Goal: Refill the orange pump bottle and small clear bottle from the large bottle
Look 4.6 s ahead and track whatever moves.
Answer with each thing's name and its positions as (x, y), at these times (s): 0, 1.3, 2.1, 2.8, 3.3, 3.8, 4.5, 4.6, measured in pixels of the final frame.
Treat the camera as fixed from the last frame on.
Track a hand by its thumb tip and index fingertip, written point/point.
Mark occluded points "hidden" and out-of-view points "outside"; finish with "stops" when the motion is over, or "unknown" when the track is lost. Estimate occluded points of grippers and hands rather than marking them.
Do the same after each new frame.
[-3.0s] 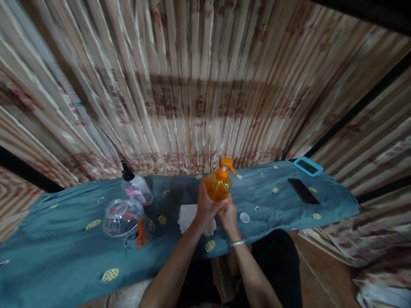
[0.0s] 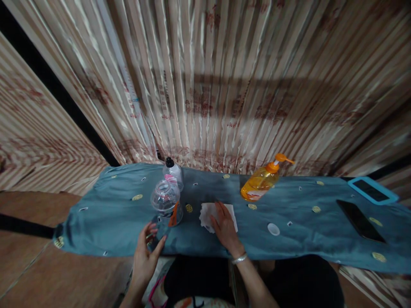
small clear bottle with pink label: (173, 176) (221, 201) (221, 209) (223, 207) stops
black bottle cap: (170, 163) (223, 190) (231, 197) stops
left hand: (166, 234)/(154, 221) (222, 219)/(201, 195) (228, 220)/(217, 200) stops
right hand: (210, 217)/(213, 203) (218, 204)/(222, 196) (220, 196)/(221, 191) (228, 196)/(231, 189) (232, 198)/(235, 188) (231, 200)/(235, 189) (228, 198)/(232, 186) (232, 198)/(236, 187)

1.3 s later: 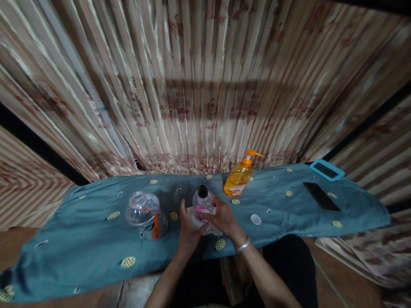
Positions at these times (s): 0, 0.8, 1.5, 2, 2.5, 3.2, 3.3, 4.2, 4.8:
small clear bottle with pink label: (204, 203) (206, 211) (207, 209) stops
black bottle cap: (203, 192) (210, 198) (209, 195) (210, 196) (209, 196) (209, 196) (210, 195) (237, 202) (237, 215)
left hand: (207, 221)/(184, 200) (213, 220)/(201, 202) stops
right hand: (201, 207)/(205, 198) (200, 199)/(202, 194) (209, 197)/(212, 189) (212, 199)/(216, 188) (212, 200)/(215, 189) (209, 199)/(212, 187) (212, 199)/(216, 187) (233, 205)/(233, 199) (235, 221)/(240, 209)

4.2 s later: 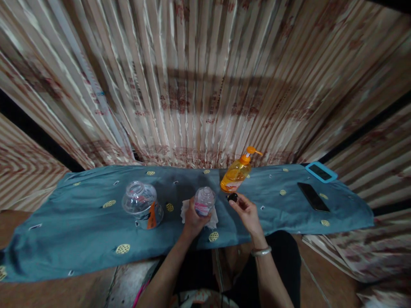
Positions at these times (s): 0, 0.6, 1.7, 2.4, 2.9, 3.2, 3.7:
black bottle cap: (232, 198) (232, 210) (232, 212) (232, 212) (232, 212) hidden hidden
large clear bottle with orange label: (143, 205) (143, 205) hidden (173, 239) (229, 252) (243, 237) (243, 229)
right hand: (229, 200)/(229, 195) (229, 215)/(235, 204) (206, 260)/(203, 246) (209, 262)/(196, 251) (249, 272)/(230, 265) (262, 259)/(245, 250) (265, 249)/(255, 240)

